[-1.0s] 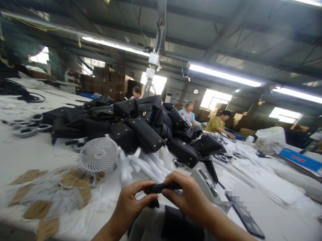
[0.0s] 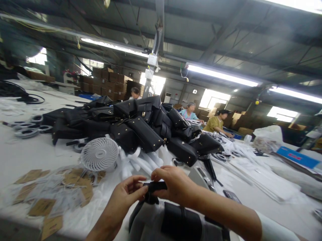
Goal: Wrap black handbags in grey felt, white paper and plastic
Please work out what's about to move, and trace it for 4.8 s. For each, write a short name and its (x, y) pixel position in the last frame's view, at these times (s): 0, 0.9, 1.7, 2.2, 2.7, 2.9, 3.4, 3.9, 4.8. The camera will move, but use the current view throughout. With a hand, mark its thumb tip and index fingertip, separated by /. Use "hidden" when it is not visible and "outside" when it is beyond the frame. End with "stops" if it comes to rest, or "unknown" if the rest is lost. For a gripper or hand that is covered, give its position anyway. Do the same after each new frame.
black handbag with buckled strap, partly wrapped: (174, 221) (172, 220) (180, 224) (191, 231) (185, 232) (173, 234) (141, 233) (144, 233) (144, 233)
left hand: (148, 186)/(147, 180) (99, 206)/(98, 200) (163, 197)/(164, 190) (163, 205)/(160, 198) (148, 209)/(151, 192) (140, 207)/(143, 195) (129, 219)/(133, 208) (135, 197)/(139, 200) (139, 199)/(142, 203)
right hand: (156, 194)/(152, 182) (163, 190)/(157, 177) (178, 201)/(169, 182) (195, 213)/(178, 193) (188, 181)/(182, 187) (173, 176)/(166, 171) (145, 224)/(147, 209) (144, 207)/(146, 205) (145, 208)/(148, 208)

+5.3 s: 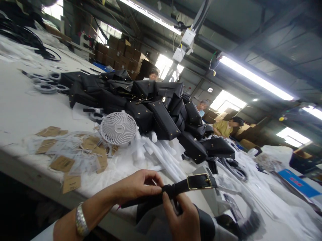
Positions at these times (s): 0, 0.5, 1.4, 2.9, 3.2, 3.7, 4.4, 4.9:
black handbag with buckled strap, partly wrapped: (164, 220) (163, 219) (206, 229) (229, 239) (233, 240) outside (216, 236) (211, 234)
left hand: (163, 193)/(164, 189) (163, 194)/(163, 191) (170, 177)/(169, 160) (230, 196)/(216, 176) (231, 196)/(212, 175) (229, 193)/(214, 182) (217, 185)/(208, 172) (205, 188)/(213, 182)
right hand: (166, 194)/(166, 200) (167, 195)/(166, 201) (221, 215)/(225, 205) (240, 201)/(233, 194) (247, 198)/(241, 201) (221, 208)/(219, 180) (209, 198)/(203, 169) (199, 193)/(194, 154)

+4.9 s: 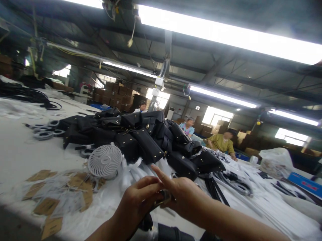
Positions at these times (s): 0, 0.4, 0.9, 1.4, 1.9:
black handbag with buckled strap, partly wrapped: (164, 232) (165, 233) outside outside outside
left hand: (159, 193)/(167, 187) (148, 194)/(155, 194) (151, 196)/(155, 189) (156, 199)/(157, 200) (164, 202)/(157, 212)
right hand: (164, 202)/(153, 167) (172, 210)/(161, 168) (169, 215)/(163, 189) (162, 212)/(152, 194) (162, 225)/(149, 186)

